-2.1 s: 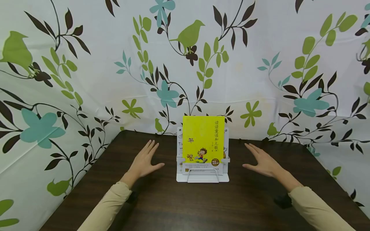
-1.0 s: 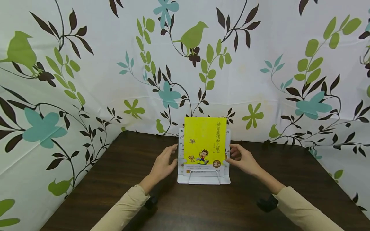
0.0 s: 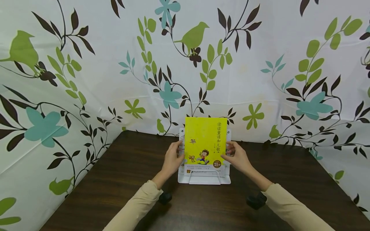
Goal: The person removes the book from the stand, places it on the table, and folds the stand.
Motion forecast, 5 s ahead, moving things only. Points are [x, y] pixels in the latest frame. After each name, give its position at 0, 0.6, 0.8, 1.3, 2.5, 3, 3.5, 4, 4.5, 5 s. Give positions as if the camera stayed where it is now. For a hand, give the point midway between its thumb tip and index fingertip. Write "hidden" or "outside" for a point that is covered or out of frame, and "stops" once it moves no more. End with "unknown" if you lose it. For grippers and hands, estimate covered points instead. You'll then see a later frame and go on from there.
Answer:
yellow children's book: [205, 147] [205, 146] [205, 147] [205, 147] [206, 147] [206, 146] [206, 139] [205, 131] [209, 134] [216, 148]
left hand: [181, 148] [184, 148] [183, 147] [183, 148] [184, 149] [183, 147] [183, 140] [181, 133] [184, 135] [193, 148]
right hand: [224, 151] [224, 150] [225, 150] [225, 150] [226, 149] [225, 147] [226, 141] [226, 134] [231, 134] [238, 144]

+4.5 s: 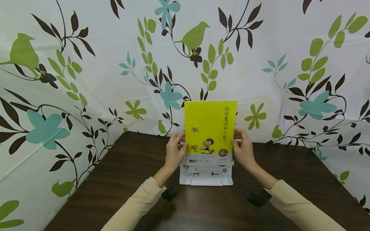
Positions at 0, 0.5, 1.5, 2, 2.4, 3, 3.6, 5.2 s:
yellow children's book: [210, 135] [218, 149] [241, 165] [247, 168] [252, 173] [256, 175] [260, 180] [263, 187]
left hand: [185, 136] [194, 150] [219, 167] [226, 170] [233, 176] [236, 176] [240, 181] [246, 192]
right hand: [233, 134] [240, 145] [259, 160] [266, 166] [270, 169] [276, 173] [279, 179] [284, 187]

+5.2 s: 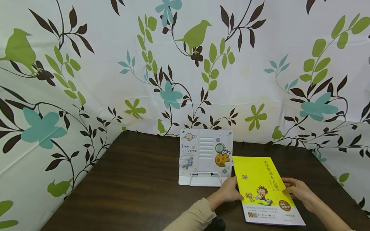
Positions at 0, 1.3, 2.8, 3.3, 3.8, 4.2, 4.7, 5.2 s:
left hand: [246, 194] [243, 193] [198, 165] [176, 158] [179, 156] [179, 155] [179, 155] [177, 158]

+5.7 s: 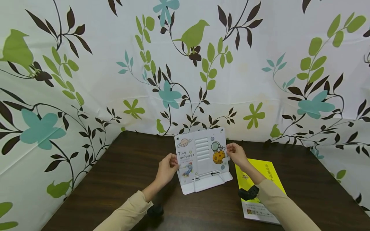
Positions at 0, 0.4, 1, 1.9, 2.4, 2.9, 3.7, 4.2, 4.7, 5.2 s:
left hand: [177, 165] [179, 169] [178, 165] [177, 148] [177, 147] [177, 148] [175, 151] [180, 158] [188, 166] [195, 170]
right hand: [227, 151] [225, 150] [227, 151] [213, 178] [211, 177] [209, 177] [209, 176] [210, 176] [213, 173] [215, 172]

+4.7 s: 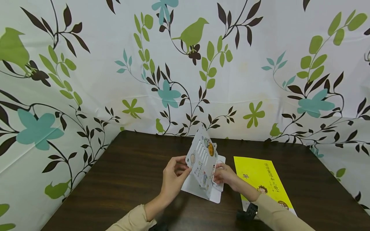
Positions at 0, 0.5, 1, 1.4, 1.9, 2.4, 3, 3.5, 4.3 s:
left hand: [188, 166] [195, 170] [198, 170] [191, 169] [184, 177] [186, 179] stops
right hand: [213, 173] [215, 172] [215, 171] [216, 167] [206, 173] [205, 177] [206, 177] [206, 177] [213, 176]

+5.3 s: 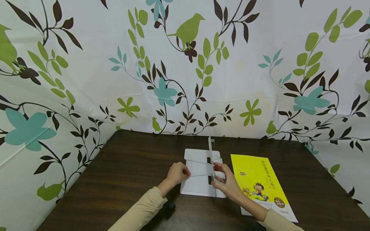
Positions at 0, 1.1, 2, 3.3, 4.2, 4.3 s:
white folding book stand: [208, 167] [204, 164] [196, 165] [192, 169] stops
left hand: [187, 178] [181, 169] [177, 168] [166, 183] [164, 187] [164, 187]
right hand: [211, 174] [205, 176] [197, 180] [204, 189] stops

